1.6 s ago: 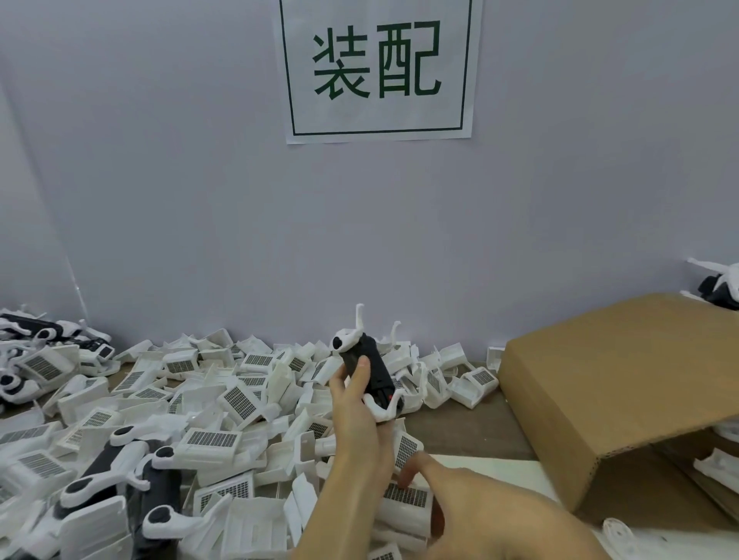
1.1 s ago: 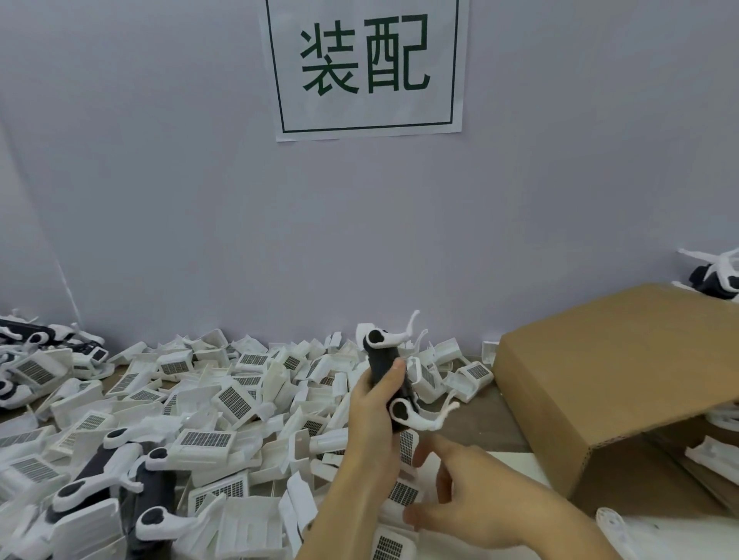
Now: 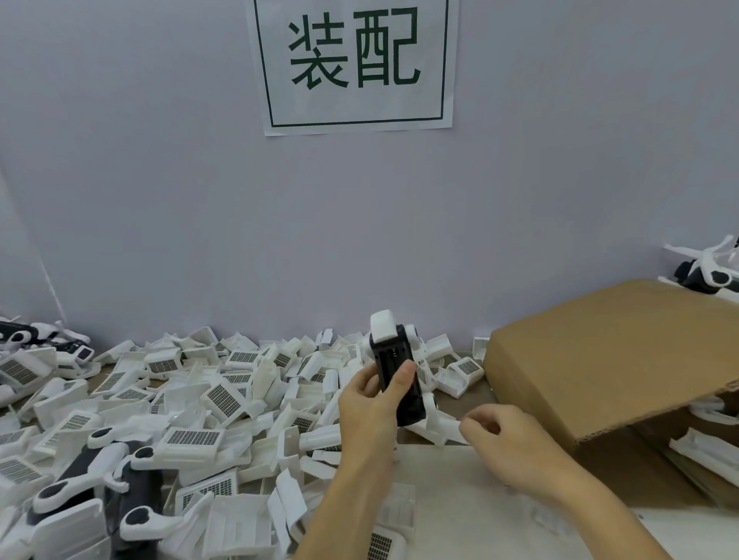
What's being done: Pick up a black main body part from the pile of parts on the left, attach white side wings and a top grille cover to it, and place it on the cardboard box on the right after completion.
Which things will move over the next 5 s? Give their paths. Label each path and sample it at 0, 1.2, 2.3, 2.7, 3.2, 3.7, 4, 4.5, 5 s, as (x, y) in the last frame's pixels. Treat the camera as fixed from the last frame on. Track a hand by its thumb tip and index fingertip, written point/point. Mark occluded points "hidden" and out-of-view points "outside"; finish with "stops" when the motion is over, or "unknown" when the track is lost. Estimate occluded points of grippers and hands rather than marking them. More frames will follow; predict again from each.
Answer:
black toy body with white legs: (398, 372) (416, 390) (440, 402) (447, 394) (445, 400) (445, 403) (445, 401) (434, 395) (451, 405)
white grille cover: (446, 428) (458, 382) (451, 395) (458, 396) (452, 402) (453, 398) (453, 396) (433, 393) (451, 407)
left hand: (414, 366)/(400, 364) (420, 364)/(413, 377) (458, 403)/(441, 384) (483, 438)/(452, 381) (458, 413)/(439, 371) (459, 406)/(445, 377) (457, 403)/(451, 379) (431, 379)/(431, 375) (449, 370)/(468, 387)
right hand: (460, 423)/(455, 441) (474, 399)/(474, 354) (441, 389)/(441, 394) (448, 387)/(451, 392) (443, 395)/(443, 403) (443, 390)/(443, 394) (440, 386)/(442, 391) (445, 376)/(439, 395) (452, 365)/(430, 376)

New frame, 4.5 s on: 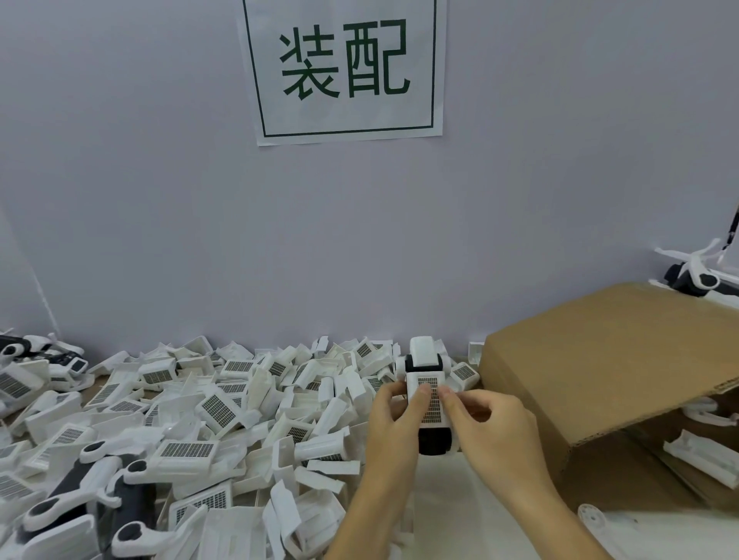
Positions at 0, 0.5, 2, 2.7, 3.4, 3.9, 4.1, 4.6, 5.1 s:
black toy body with white legs: (428, 402) (445, 412) (439, 406) (435, 397) (425, 393) (424, 396) (442, 390) (451, 396) (459, 406)
white grille cover: (427, 400) (445, 413) (437, 401) (432, 389) (424, 386) (423, 387) (440, 381) (452, 380) (442, 392)
left hand: (425, 385)/(425, 381) (442, 377)/(462, 393) (429, 392)/(454, 397) (435, 396)/(452, 383) (434, 393)/(441, 386) (424, 385)/(432, 393) (413, 376)/(433, 393) (399, 374)/(397, 356) (390, 373)/(411, 367)
right hand: (439, 383)/(433, 402) (445, 372)/(423, 383) (437, 392)/(426, 383) (444, 390)/(438, 379) (446, 394)/(441, 386) (406, 424)/(419, 387) (430, 410)/(439, 384) (472, 392)/(465, 419) (494, 399)/(457, 409)

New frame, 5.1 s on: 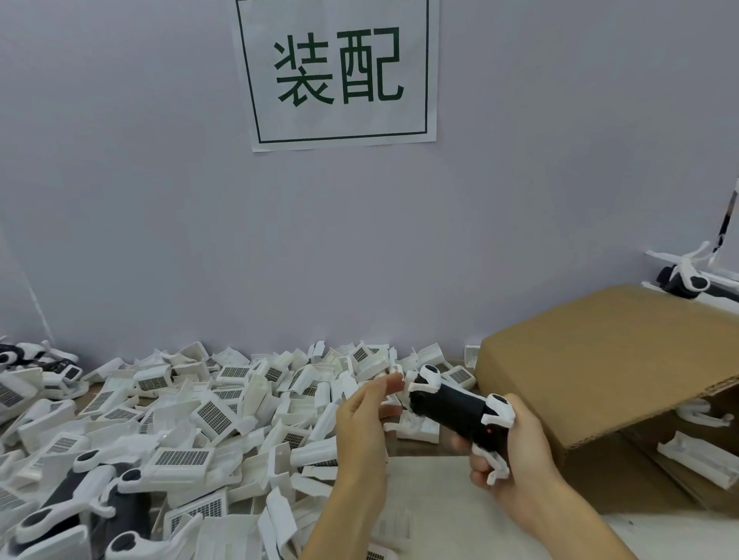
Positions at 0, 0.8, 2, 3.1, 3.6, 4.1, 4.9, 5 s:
black toy body with white legs: (455, 410) (422, 418) (428, 411) (660, 277) hidden hidden hidden hidden
white grille cover: (438, 397) (423, 418) (425, 401) hidden hidden hidden hidden hidden
left hand: (386, 378)/(407, 372) (390, 372)/(396, 368) (403, 370)/(394, 366) (422, 385)/(432, 384) (430, 394)/(441, 395) unknown
right hand: (489, 403)/(453, 413) (433, 450)/(428, 403) (445, 409)/(419, 403) (651, 286)/(634, 271) unknown

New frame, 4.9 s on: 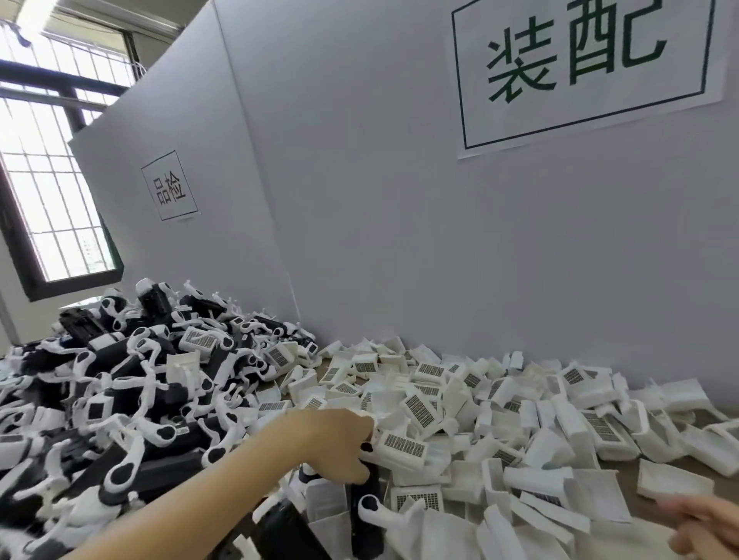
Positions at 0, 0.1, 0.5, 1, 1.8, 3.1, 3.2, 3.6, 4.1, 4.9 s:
black toy body with white legs: (365, 479) (366, 479) (366, 481) (393, 385) (730, 471) (676, 450) (683, 455) (691, 462) outside (673, 430)

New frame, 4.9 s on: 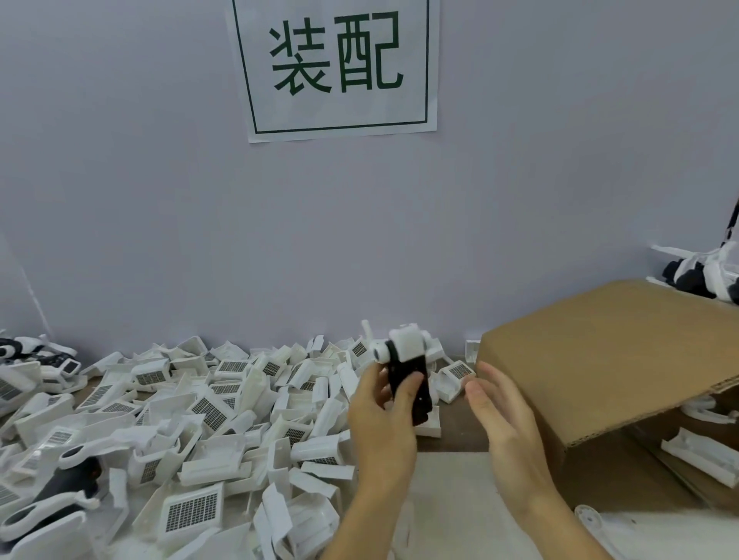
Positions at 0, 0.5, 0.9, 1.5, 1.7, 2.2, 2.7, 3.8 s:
black toy body with white legs: (408, 375) (380, 391) (406, 388) (417, 396) stops
left hand: (412, 373)/(410, 360) (391, 357)/(396, 375) (381, 370)/(403, 374) (409, 379)/(416, 374) (406, 380)/(415, 375) (411, 380)/(410, 376) stops
right hand: (467, 382)/(470, 361) (456, 413)/(435, 407) (416, 435)/(405, 410) (416, 430)/(410, 411) stops

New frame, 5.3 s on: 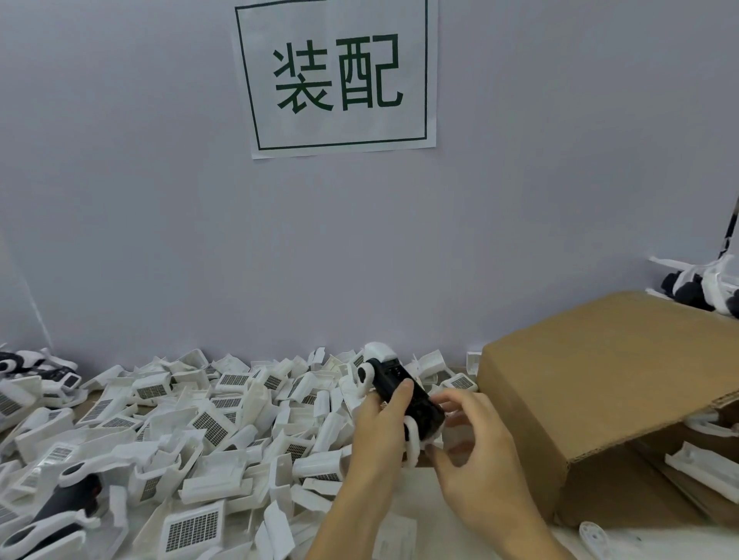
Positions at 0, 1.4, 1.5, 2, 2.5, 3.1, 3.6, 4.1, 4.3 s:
black toy body with white legs: (402, 395) (362, 407) (361, 406) (379, 401) (403, 407) (440, 417) (454, 430) (460, 424) (448, 416)
white grille cover: hidden (422, 435) (424, 433) (447, 441) (472, 418) (461, 422) (468, 409) (475, 409) (469, 412)
left hand: (407, 381)/(415, 393) (351, 376)/(382, 389) (350, 376)/(380, 387) (360, 381)/(394, 383) (382, 390)/(411, 395) (432, 400)/(436, 389) (452, 409)/(453, 401) (449, 414)/(455, 399) (437, 403)/(440, 389)
right hand: (428, 449)/(425, 405) (438, 452)/(416, 442) (435, 461)/(412, 441) (445, 443)/(428, 423) (461, 419)/(458, 361) (447, 408)/(467, 371) (461, 397)/(471, 378) (470, 390)/(475, 380) (464, 395)/(467, 388)

